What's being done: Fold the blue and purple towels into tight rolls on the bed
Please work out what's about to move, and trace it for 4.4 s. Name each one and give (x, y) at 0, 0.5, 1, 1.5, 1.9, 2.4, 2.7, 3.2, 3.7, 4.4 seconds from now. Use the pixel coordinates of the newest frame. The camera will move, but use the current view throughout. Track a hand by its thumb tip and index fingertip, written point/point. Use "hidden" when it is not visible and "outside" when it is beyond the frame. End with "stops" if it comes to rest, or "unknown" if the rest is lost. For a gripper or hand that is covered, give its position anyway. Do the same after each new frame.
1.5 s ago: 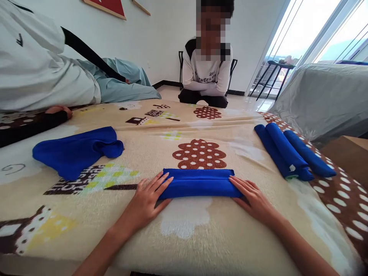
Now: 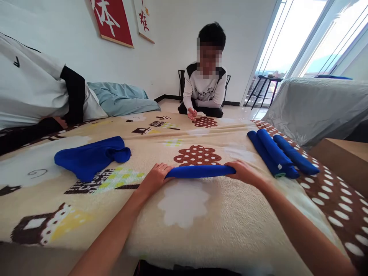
blue towel: (201, 171) (228, 190) (230, 198) (276, 192) (311, 158) (282, 116) (256, 139) (254, 147) stops
blue towel: (91, 157) (91, 157) (91, 157) (91, 157) (91, 157) (91, 157) (91, 157) (97, 150) (137, 156) (203, 178)
left hand: (175, 175)/(175, 170) (224, 242)/(220, 224) (225, 243)/(221, 223) (249, 235)/(246, 219) (212, 208)/(214, 194) (201, 203)/(204, 195) unknown
right hand: (226, 173)/(224, 168) (217, 170)/(239, 160) (230, 181)/(249, 168) (298, 169)/(315, 159) (329, 121)/(343, 119) (294, 92)/(312, 92) (264, 144)/(263, 139) (270, 173)/(266, 161) (247, 186)/(245, 176) (255, 164)/(250, 156)

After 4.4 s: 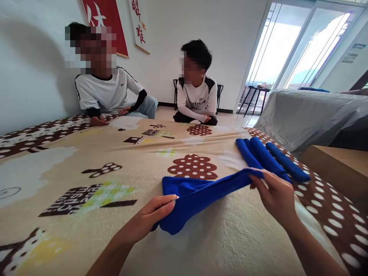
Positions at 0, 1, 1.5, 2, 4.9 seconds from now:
blue towel: (198, 195) (203, 213) (205, 219) (203, 226) (178, 207)

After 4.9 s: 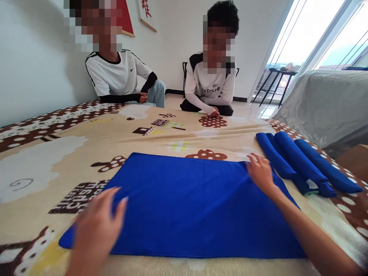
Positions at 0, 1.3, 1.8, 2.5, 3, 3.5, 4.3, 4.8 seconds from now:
blue towel: (190, 204) (194, 205) (194, 199) (202, 204) (199, 205) (201, 204) (198, 205) (257, 236)
right hand: (246, 163)/(244, 157) (322, 263)/(317, 238) (323, 257)/(333, 269) (213, 183)/(212, 169) (261, 175)/(259, 165) (233, 206)/(230, 187) (211, 260)/(201, 250) unknown

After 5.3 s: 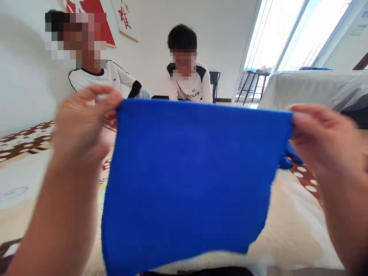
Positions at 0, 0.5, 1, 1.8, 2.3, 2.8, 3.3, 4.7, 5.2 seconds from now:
blue towel: (193, 180) (209, 118) (199, 175) (202, 189) (203, 190) (202, 194) (203, 192) (204, 186) (202, 186)
left hand: (130, 106)/(123, 103) (140, 103)/(133, 95) (164, 204)/(161, 198) (146, 234)/(146, 228) (189, 161)/(188, 155) (181, 151)/(179, 147) (181, 147)/(178, 143) (182, 196)/(184, 180) (174, 223)/(181, 201)
right hand: (279, 124)/(275, 119) (280, 107)/(281, 103) (244, 197)/(241, 193) (263, 230)/(256, 217) (220, 156)/(223, 152) (222, 152)/(225, 151) (223, 150)/(227, 150) (235, 204)/(232, 185) (236, 222)/(229, 201)

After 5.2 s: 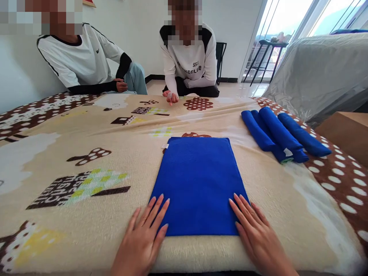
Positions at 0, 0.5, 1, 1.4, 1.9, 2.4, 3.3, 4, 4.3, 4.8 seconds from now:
left hand: (166, 226)/(174, 203) (128, 241)/(152, 227) (139, 231)/(148, 229) (175, 222)/(184, 214) (145, 236)/(154, 221) (135, 234)/(143, 232) (176, 221)/(184, 209) (142, 221)/(156, 210) (136, 231)/(148, 225) (185, 218)/(195, 204)
right hand: (237, 225)/(230, 204) (264, 235)/(252, 224) (263, 226)/(256, 223) (235, 221)/(228, 212) (255, 230)/(247, 213) (253, 227)/(249, 224) (199, 235)/(188, 212) (250, 215)/(241, 204) (257, 221)/(249, 214) (215, 218)/(202, 201)

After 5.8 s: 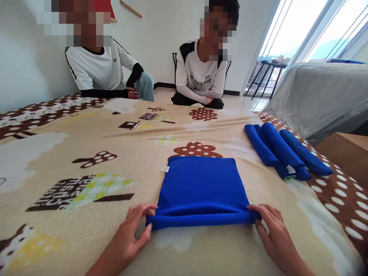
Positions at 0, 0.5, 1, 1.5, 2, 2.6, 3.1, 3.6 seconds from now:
blue towel: (203, 193) (202, 188) (202, 189) (203, 191) (203, 186) (203, 184) (203, 186) (202, 201)
left hand: (149, 220)/(154, 207) (178, 226)/(184, 204) (186, 221)/(204, 198) (156, 222)/(169, 207) (156, 214)/(165, 205) (195, 207)/(198, 187) (159, 208)/(170, 191) (150, 208)/(157, 203)
right hand: (256, 218)/(249, 205) (230, 228)/(228, 203) (217, 225)/(209, 200) (248, 221)/(241, 203) (250, 207)/(244, 203) (214, 209)/(210, 188) (242, 208)/(238, 191) (250, 207)/(246, 203)

